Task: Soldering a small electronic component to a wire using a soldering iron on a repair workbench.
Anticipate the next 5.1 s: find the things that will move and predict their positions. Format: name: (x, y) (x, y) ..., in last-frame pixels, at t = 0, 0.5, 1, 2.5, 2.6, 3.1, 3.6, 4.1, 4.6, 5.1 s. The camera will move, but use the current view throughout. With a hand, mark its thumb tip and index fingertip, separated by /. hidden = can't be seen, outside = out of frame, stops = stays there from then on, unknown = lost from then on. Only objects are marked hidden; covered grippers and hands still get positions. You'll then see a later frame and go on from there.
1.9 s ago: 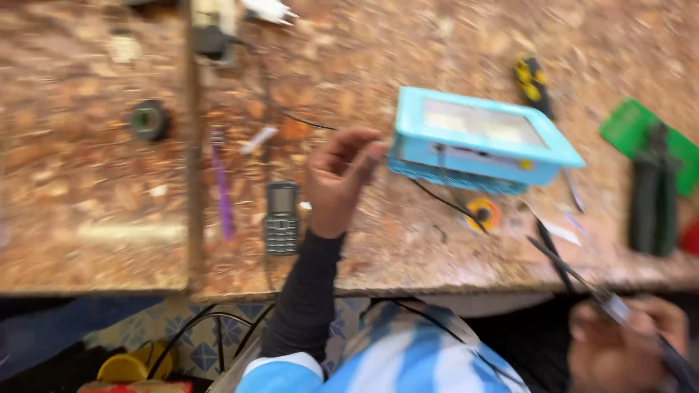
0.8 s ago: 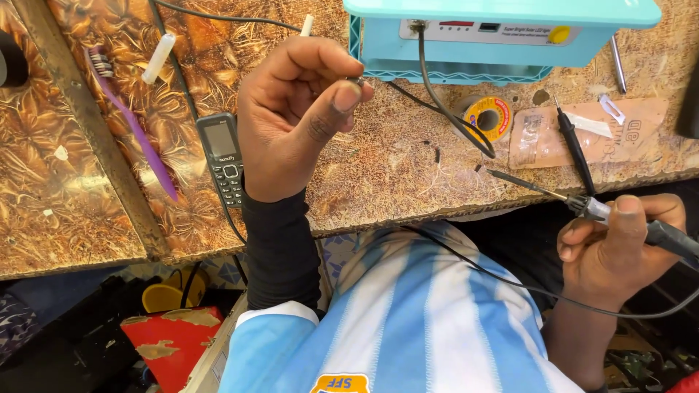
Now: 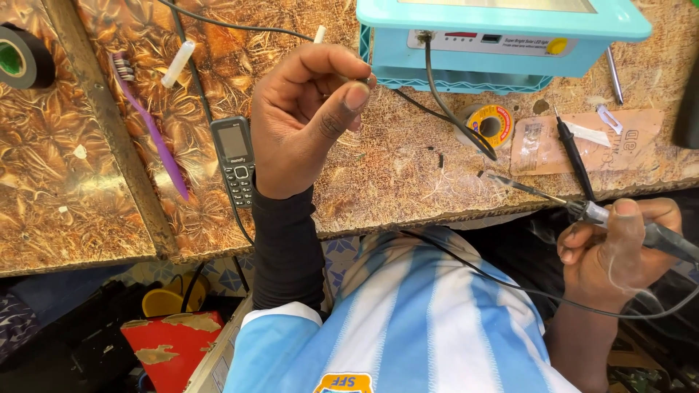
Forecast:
soldering iron: (587, 212) (649, 222) (676, 241) (664, 297) (657, 295) (647, 288) (652, 284) (531, 228) (617, 263) (642, 280)
small metal electronic component: (369, 80) (340, 114) (466, 228) (496, 294) (496, 296) (492, 298) (474, 287) (443, 252) (474, 252) (489, 262)
left hand: (360, 92)/(362, 73) (336, 135)/(339, 120) (468, 242)/(465, 218) (491, 297)/(503, 280) (491, 298)/(503, 283) (488, 300)/(500, 287) (470, 290)/(479, 275) (439, 254)/(437, 243) (466, 250)/(476, 246) (483, 270)/(459, 237)
right hand: (626, 200)/(622, 217) outside/(681, 221) outside (630, 281)/(650, 305) (616, 275)/(648, 302) (605, 270)/(638, 298) (612, 292)/(628, 301) (554, 231)/(542, 225) (680, 303)/(646, 270) (696, 320)/(639, 296)

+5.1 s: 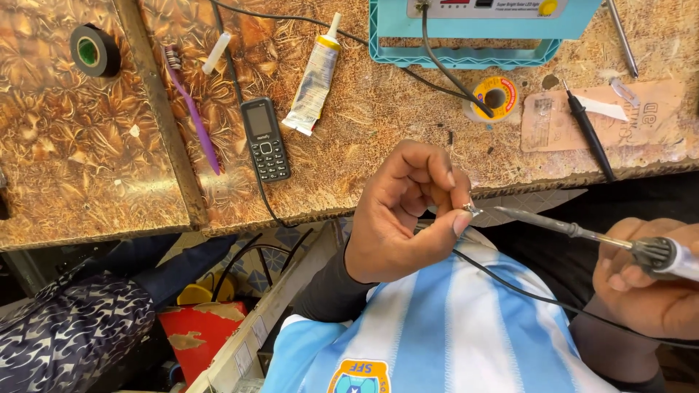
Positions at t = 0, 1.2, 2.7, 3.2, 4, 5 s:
soldering iron: (653, 254) (627, 214) (609, 268) (599, 261) (613, 255) (636, 261)
small metal electronic component: (472, 210) (480, 206) (469, 190) (467, 189) (470, 193) (479, 199)
left hand: (466, 218)/(444, 187) (471, 218)/(443, 190) (461, 201)/(423, 187) (462, 199)/(422, 196) (465, 204)/(422, 198) (470, 208)/(429, 193)
right hand: outside/(652, 272) (693, 203)/(647, 206) (657, 300)/(642, 265) (659, 294)/(622, 261) (671, 299)/(642, 259) (665, 287)/(652, 280)

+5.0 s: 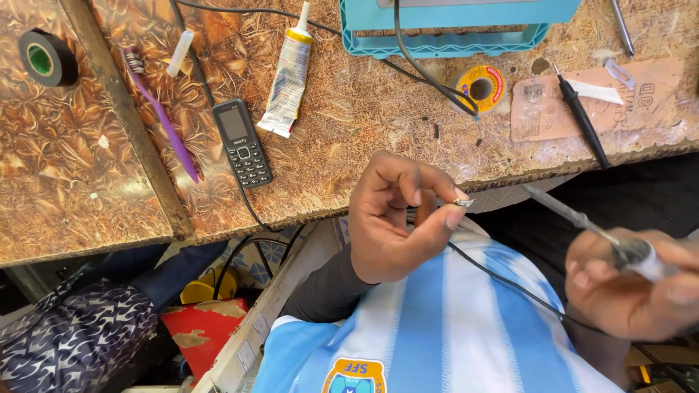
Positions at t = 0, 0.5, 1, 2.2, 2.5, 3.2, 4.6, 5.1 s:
soldering iron: (631, 252) (606, 274) (605, 271) (604, 266) (602, 237) (594, 227) (560, 216) (590, 228)
small metal electronic component: (464, 203) (469, 204) (469, 207) (456, 205) (460, 209) (467, 212) (438, 192) (474, 217)
left hand: (455, 213)/(411, 199) (460, 216)/(411, 204) (464, 219)/(415, 217) (449, 212)/(409, 192) (449, 214)/(419, 189) (457, 220)/(428, 192) (433, 199)/(396, 186) (466, 228)/(426, 204)
right hand: (661, 278)/(648, 271) (665, 313)/(627, 276) (662, 306)/(605, 273) (662, 301)/(582, 274) (663, 251)/(606, 242) (651, 227)/(603, 215) (594, 225)/(572, 215) (647, 226)/(603, 219)

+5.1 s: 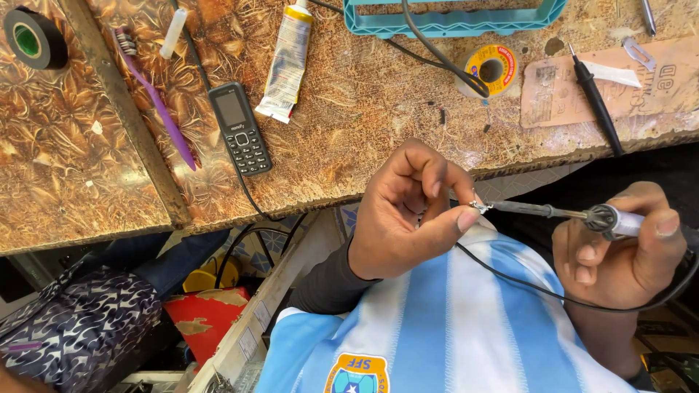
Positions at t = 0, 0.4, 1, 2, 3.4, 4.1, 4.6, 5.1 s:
soldering iron: (602, 218) (604, 219) (597, 213) (621, 256) (617, 245) (625, 232) (628, 222) (630, 220)
left hand: (472, 218)/(430, 193) (471, 218)/(431, 194) (469, 218)/(428, 193) (473, 217)/(427, 214) (472, 221)/(425, 212) (471, 226)/(426, 209) (390, 146)/(383, 144) (417, 169)/(394, 160)
right hand: (663, 217)/(615, 209) (661, 216)/(613, 210) (637, 199)/(601, 203) (676, 284)/(609, 275) (677, 267)/(619, 252) (679, 244)/(637, 225) (676, 235)/(641, 219) (674, 245)/(648, 224)

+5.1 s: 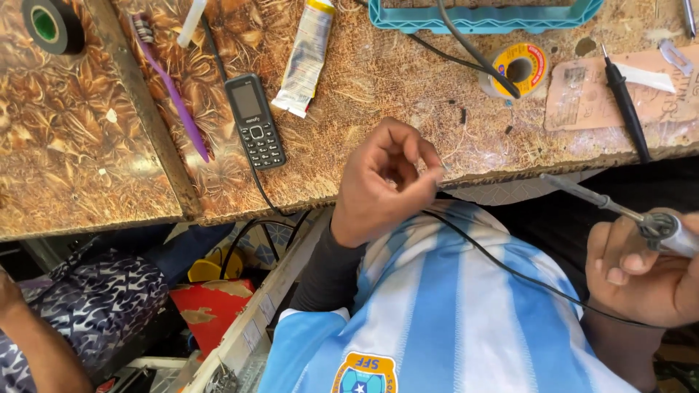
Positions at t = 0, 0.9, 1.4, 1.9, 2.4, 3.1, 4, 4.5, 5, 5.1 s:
soldering iron: (659, 227) (640, 251) (674, 255) (672, 264) (647, 243) (633, 221) (642, 235) outside (666, 264) (661, 262)
small metal electronic component: hidden (536, 254) (555, 248) (552, 248) (544, 233) (527, 222) (542, 223) (524, 210) (502, 181) (497, 179)
left hand: (438, 168)/(414, 157) (525, 262)/(505, 228) (536, 252)/(549, 239) (535, 247)/(541, 238) (532, 237)/(536, 228) (525, 227)/(519, 214) (533, 228)/(537, 212) (509, 214)/(512, 199) (491, 193)/(486, 178) (487, 189)/(482, 174)
right hand: outside/(678, 231) (528, 268)/(592, 288) (551, 263)/(612, 290) (544, 259)/(613, 297) (539, 247)/(588, 273) (548, 252)/(588, 254) (559, 244)/(599, 270) outside/(684, 279) outside/(660, 254) outside/(676, 257)

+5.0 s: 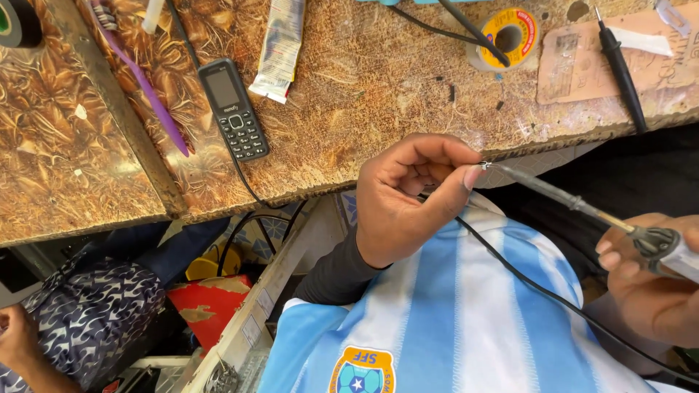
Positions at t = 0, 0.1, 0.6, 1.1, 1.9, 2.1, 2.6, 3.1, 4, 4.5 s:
soldering iron: (655, 242) (650, 241) (631, 230) (604, 245) (557, 177) (561, 179) (654, 219) (636, 263) (639, 266) (583, 184)
small metal electronic component: (485, 165) (481, 163) (472, 163) (467, 157) (430, 146) (436, 150) (485, 179) (486, 175) (487, 168) (449, 159)
left hand: (474, 177)/(469, 162) (471, 174)/(465, 159) (462, 171)/(457, 156) (460, 166)/(455, 154) (419, 153)/(426, 142) (426, 158)/(433, 148) (469, 182)/(478, 169) (469, 179)/(473, 168) (468, 174)/(472, 166) (442, 161)/(449, 150)
right hand: (694, 271)/(649, 232) outside/(665, 235) (694, 282)/(652, 219) (646, 312)/(619, 256) (590, 195)/(573, 174) (592, 193)/(574, 174) (653, 251)/(631, 251) (601, 265)/(638, 263) (645, 300)/(620, 255) (613, 186)/(595, 175)

